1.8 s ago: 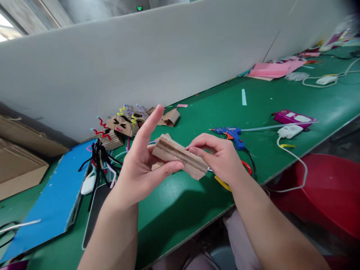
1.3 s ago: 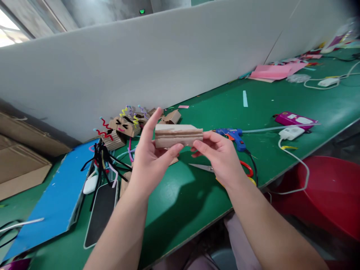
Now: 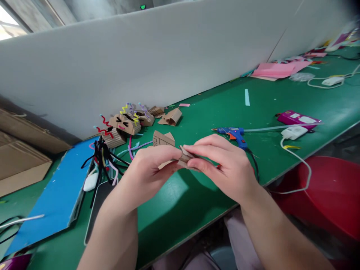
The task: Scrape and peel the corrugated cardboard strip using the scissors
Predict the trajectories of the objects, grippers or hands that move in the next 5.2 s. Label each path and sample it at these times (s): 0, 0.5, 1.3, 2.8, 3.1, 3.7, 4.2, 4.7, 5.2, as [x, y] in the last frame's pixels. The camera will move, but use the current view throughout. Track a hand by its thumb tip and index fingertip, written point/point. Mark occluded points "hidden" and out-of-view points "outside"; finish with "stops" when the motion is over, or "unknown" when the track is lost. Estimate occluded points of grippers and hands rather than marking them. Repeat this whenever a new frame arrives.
folded corrugated cardboard strip: [181, 156] [182, 158] [188, 163] [184, 159] stops
left hand: [181, 163]/[188, 169] [179, 162]/[184, 169] [183, 165]/[189, 172] [180, 159]/[184, 164] [182, 160]/[186, 166] [177, 162]/[181, 159] [176, 159]/[180, 159] [177, 159]/[180, 157] [178, 159]/[181, 155]
right hand: [192, 162]/[184, 151] [193, 161]/[184, 153] [199, 154]/[189, 158] [199, 154]/[190, 153] [199, 154]/[187, 153] [190, 165]/[184, 146] [189, 156]/[182, 148] [191, 157]/[184, 144] [195, 157]/[185, 145]

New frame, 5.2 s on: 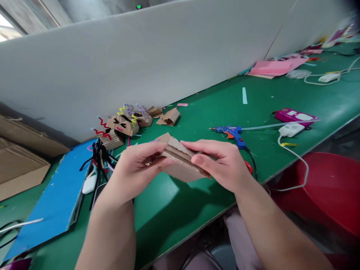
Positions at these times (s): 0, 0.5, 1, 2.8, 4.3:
folded corrugated cardboard strip: [181, 161] [181, 163] [180, 165] [176, 163] [173, 164]
right hand: [190, 158]/[181, 146] [193, 152]/[180, 146] [193, 155]/[181, 145] [198, 153]/[190, 156] [197, 152]/[188, 153]

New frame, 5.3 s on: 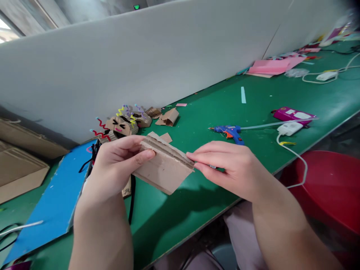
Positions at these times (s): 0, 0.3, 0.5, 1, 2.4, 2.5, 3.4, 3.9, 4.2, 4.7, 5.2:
folded corrugated cardboard strip: [165, 165] [165, 166] [165, 167] [166, 166] [166, 165] [166, 165] [164, 165] [166, 159] [178, 162] [184, 164] [184, 166]
left hand: [151, 153]/[151, 143] [151, 156]/[152, 145] [152, 156]/[153, 146] [150, 157]/[151, 146] [150, 157]/[150, 144] [150, 157]/[150, 144] [147, 158]/[147, 145] [155, 158]/[160, 152] [169, 161]/[179, 164] [180, 168]/[184, 173] [178, 170]/[182, 176]
right hand: [200, 166]/[186, 159] [200, 167]/[189, 164] [199, 164]/[189, 166] [197, 165]/[188, 162] [199, 156]/[189, 157] [199, 157]/[189, 157] [197, 161]/[187, 159] [194, 159]/[190, 155] [190, 160]/[186, 154] [193, 159]/[188, 160] [196, 158]/[192, 167]

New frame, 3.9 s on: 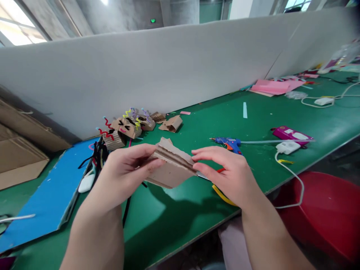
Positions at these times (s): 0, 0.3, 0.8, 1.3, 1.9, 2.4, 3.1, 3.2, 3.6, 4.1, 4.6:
folded corrugated cardboard strip: [171, 165] [181, 169] [187, 171] [187, 173] [187, 171] [188, 172] [187, 168] stops
left hand: [161, 163]/[166, 158] [173, 167]/[182, 171] [183, 175]/[186, 180] [181, 176]/[184, 183] [181, 176]/[184, 180] [180, 175]/[186, 180] [182, 173]/[186, 178] [183, 172]/[186, 177] [181, 174]/[182, 182] [180, 169]/[187, 173] [181, 172]/[185, 178]
right hand: [197, 167]/[193, 163] [193, 168]/[190, 162] [196, 168]/[191, 168] [199, 167]/[194, 174] [199, 168]/[194, 171] [199, 165]/[195, 174] [199, 163]/[193, 167] [200, 163]/[195, 169] [202, 163]/[197, 170] [201, 163]/[194, 162] [202, 162]/[196, 168]

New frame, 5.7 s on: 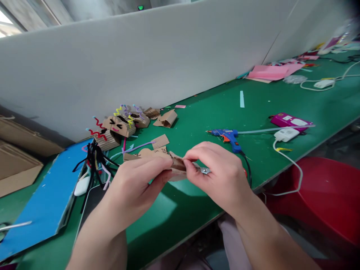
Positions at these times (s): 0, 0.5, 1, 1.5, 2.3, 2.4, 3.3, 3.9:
left hand: [166, 169]/[174, 176] [162, 169]/[163, 174] [163, 169]/[166, 177] [161, 169]/[166, 171] [161, 170]/[167, 171] [161, 169]/[166, 170] [159, 167]/[168, 163] [160, 168]/[166, 167]
right hand: [193, 158]/[187, 167] [193, 159]/[185, 159] [193, 157]/[188, 166] [192, 159]/[185, 158] [194, 155]/[190, 164] [194, 156]/[190, 164] [192, 157]/[187, 158] [195, 154]/[190, 162]

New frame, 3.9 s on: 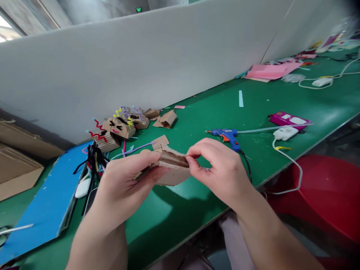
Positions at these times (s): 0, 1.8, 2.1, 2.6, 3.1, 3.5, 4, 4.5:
folded corrugated cardboard strip: [170, 167] [167, 163] [166, 163] [164, 162] [164, 164] [161, 161] stops

